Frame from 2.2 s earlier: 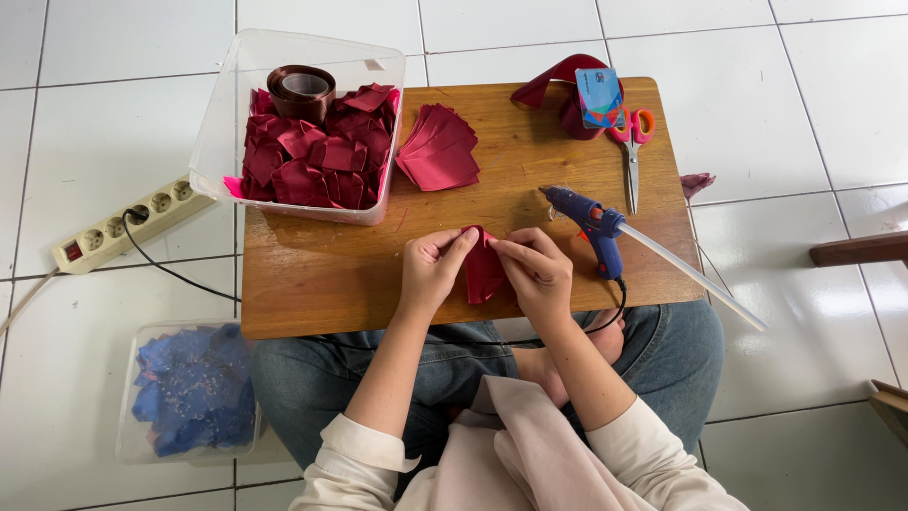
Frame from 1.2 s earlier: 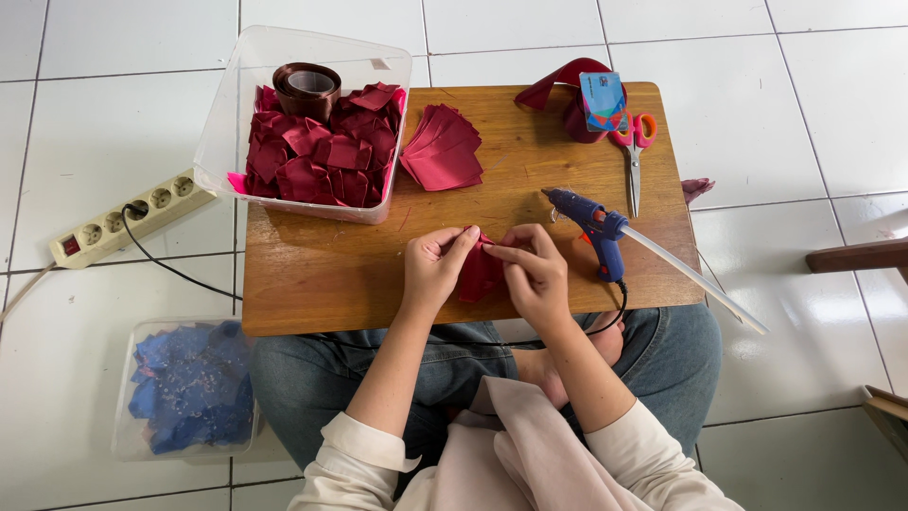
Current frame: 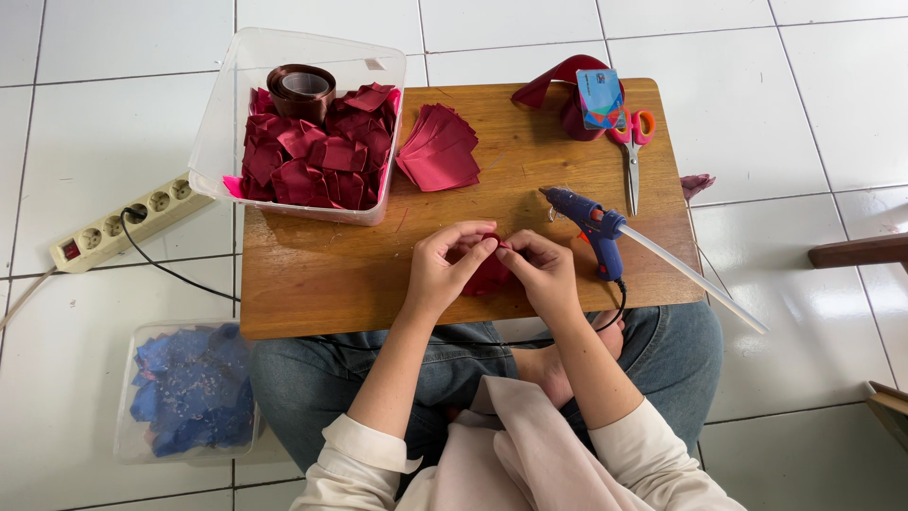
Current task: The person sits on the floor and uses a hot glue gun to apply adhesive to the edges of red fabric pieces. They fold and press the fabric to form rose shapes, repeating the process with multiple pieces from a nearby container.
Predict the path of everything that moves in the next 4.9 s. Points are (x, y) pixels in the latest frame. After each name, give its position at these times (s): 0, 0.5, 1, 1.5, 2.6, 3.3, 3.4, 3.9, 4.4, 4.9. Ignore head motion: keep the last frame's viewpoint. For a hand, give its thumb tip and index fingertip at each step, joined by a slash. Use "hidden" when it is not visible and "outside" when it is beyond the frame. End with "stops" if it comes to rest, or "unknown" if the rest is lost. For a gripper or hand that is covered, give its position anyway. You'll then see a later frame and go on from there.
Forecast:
red fabric piece (folded petal): (490, 267) (496, 266) (494, 259) (483, 230) (489, 231) stops
blue hot glue gun: (593, 221) (593, 221) (593, 221) (593, 221) (596, 223) (563, 242) (561, 242) (560, 242) (564, 241) (571, 241)
left hand: (497, 242)/(496, 230) (506, 256)/(506, 233) (505, 263)/(491, 208) (478, 234)/(451, 196) (478, 231)/(475, 210) stops
right hand: (496, 250)/(499, 258) (508, 240)/(505, 228) (518, 237)/(518, 226) (513, 241)/(517, 234) (574, 252)/(602, 219) (532, 248)/(555, 261) (532, 250)/(555, 263) (539, 249)/(559, 269) (542, 249)/(565, 271) (549, 251)/(573, 274)

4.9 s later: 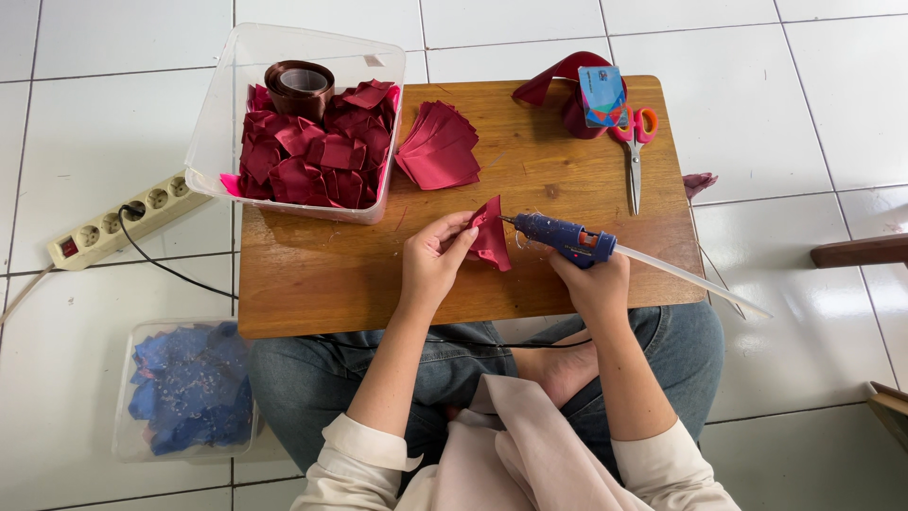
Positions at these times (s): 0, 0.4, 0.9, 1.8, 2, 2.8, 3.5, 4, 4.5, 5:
red fabric piece (folded petal): (490, 234) (487, 233) (484, 227) (483, 225) (483, 225) (480, 225) (485, 226) (497, 213) (486, 221) (484, 216)
blue hot glue gun: (572, 240) (578, 240) (567, 257) (577, 255) (574, 255) (591, 219) stops
left hand: (475, 229)/(476, 213) (475, 228)/(476, 214) (468, 225)/(469, 214) (466, 223)/(467, 210) (466, 224)/(467, 210) (465, 222)/(464, 210) (466, 227)/(465, 211) (488, 247)/(494, 225) (488, 249)/(497, 246) (494, 251)/(490, 243)
right hand: (550, 250)/(574, 274) (558, 250)/(584, 274) (550, 267)/(571, 290) (554, 266)/(584, 287) (553, 267)/(582, 288) (558, 229)/(594, 220) (505, 264)/(532, 228) (515, 252)/(546, 227) (523, 250)/(537, 228) (508, 254)/(517, 241)

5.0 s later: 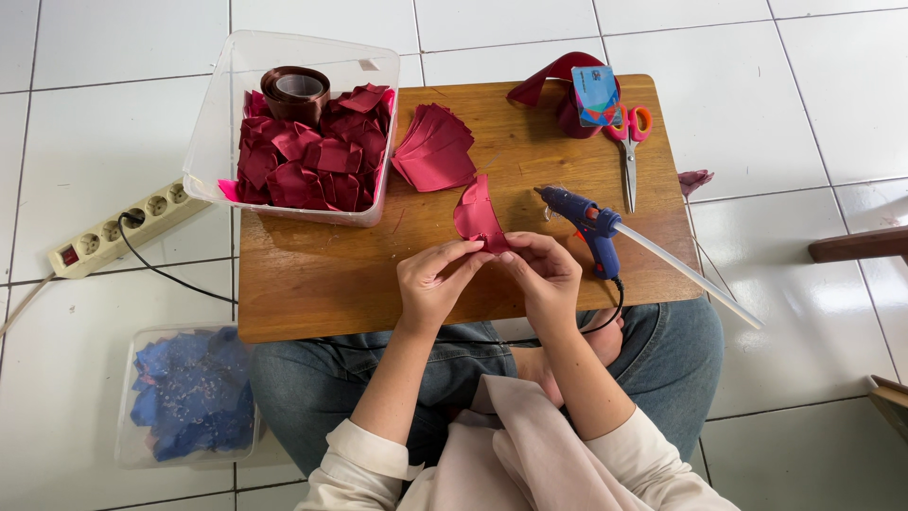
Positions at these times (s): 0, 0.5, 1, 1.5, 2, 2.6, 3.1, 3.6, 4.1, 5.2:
red fabric piece (folded petal): (478, 217) (477, 213) (475, 208) (478, 217) (484, 215) (483, 219) (482, 215) (502, 272) (509, 214) (507, 216)
left hand: (489, 252)/(485, 244) (482, 248)/(475, 244) (475, 243)/(457, 232) (472, 239)/(426, 209) (478, 237)/(418, 186) (476, 237)/(422, 195) (468, 234)/(427, 194) (478, 255)/(438, 184) (498, 254)/(497, 234) (496, 249)/(493, 245)
right hand: (503, 254)/(511, 241) (493, 245)/(502, 245) (482, 239)/(500, 239) (478, 243)/(507, 228) (481, 243)/(509, 226) (480, 241)/(508, 219) (525, 237)/(531, 211) (585, 231)/(500, 252) (576, 235)/(525, 205) (502, 248)/(511, 245)

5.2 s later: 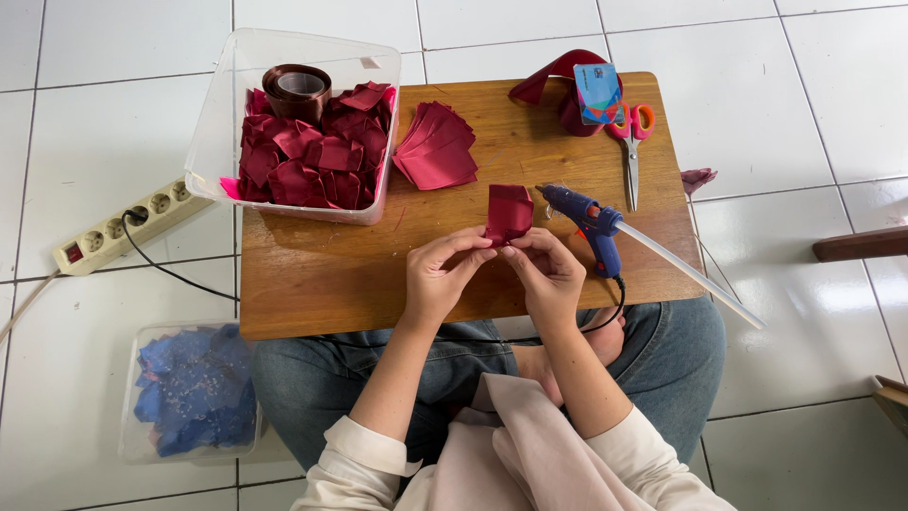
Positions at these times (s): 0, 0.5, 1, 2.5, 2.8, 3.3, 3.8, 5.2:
red fabric piece (folded petal): (508, 214) (497, 217) (492, 216) (483, 242) (489, 241) (357, 160) hidden hidden
flat red fabric rectangle: hidden hidden hidden hidden hidden (429, 172) hidden (468, 218)
left hand: (497, 247)/(494, 243) (488, 244)/(455, 209) (485, 238)/(445, 198) (469, 226)/(470, 224) (466, 226)/(468, 229) (334, 151)/(331, 147) (444, 169)/(444, 165) (453, 238)/(467, 236)
right hand: (503, 246)/(512, 243) (492, 240)/(505, 244) (493, 235)/(518, 240) (494, 255)/(508, 219) (505, 246)/(520, 217) (506, 252)/(507, 228) (516, 248)/(508, 230) (524, 238)/(522, 226)

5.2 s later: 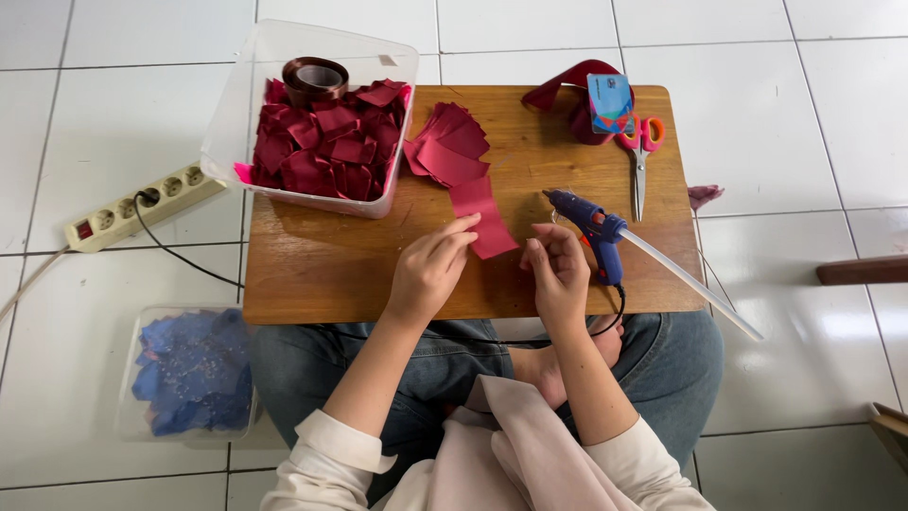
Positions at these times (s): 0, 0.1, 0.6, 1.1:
left hand: (467, 235)/(480, 233) (467, 239)/(483, 231) (475, 229)/(480, 225) (466, 223)/(462, 205)
right hand: (535, 242)/(534, 229) (536, 242)/(535, 223) (544, 258)/(542, 239) (541, 249)/(545, 234)

